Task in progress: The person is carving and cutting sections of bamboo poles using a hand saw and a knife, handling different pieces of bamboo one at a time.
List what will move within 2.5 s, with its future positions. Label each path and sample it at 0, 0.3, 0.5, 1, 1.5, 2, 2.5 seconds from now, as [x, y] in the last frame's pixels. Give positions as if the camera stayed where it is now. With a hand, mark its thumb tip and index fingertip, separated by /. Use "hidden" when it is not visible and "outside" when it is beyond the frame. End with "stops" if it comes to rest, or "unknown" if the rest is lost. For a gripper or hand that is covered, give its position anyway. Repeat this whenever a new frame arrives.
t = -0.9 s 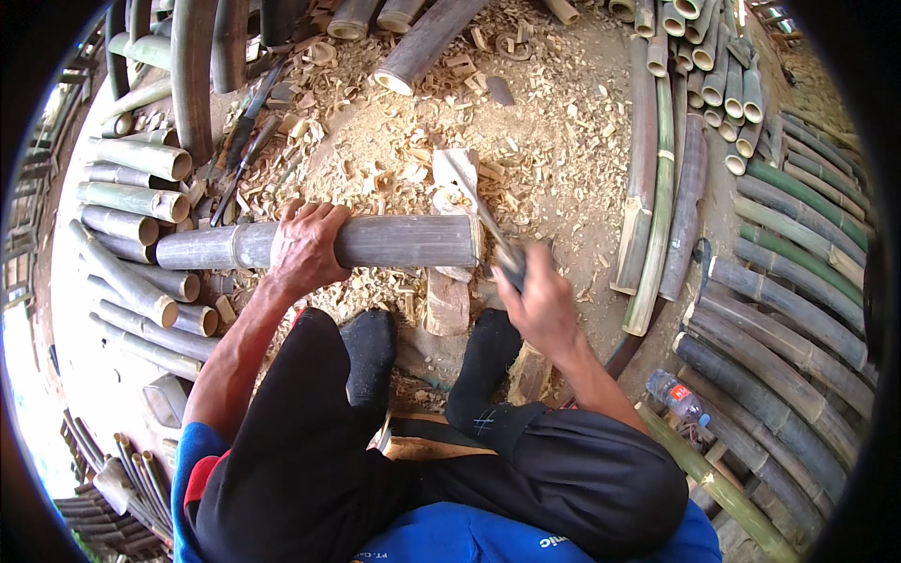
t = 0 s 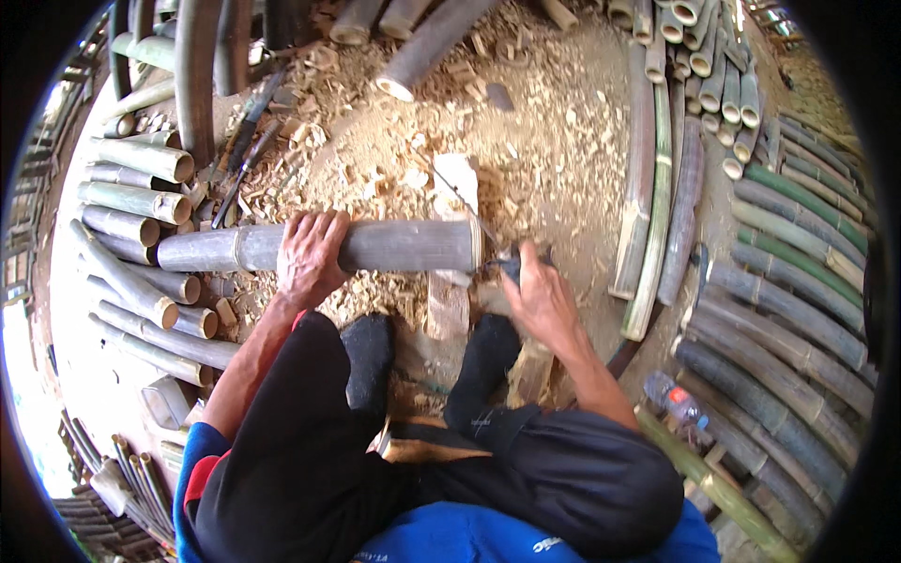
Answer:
long knife with dark handle: [476, 217] [513, 232] [501, 216] [471, 221] [476, 201] [490, 200] [499, 231]
right hand: [501, 268]/[518, 259] [498, 275]/[523, 263] [519, 271]/[540, 262] [494, 284]/[515, 263] [495, 275]/[519, 254] [503, 289]/[533, 268] [500, 282]/[522, 261]

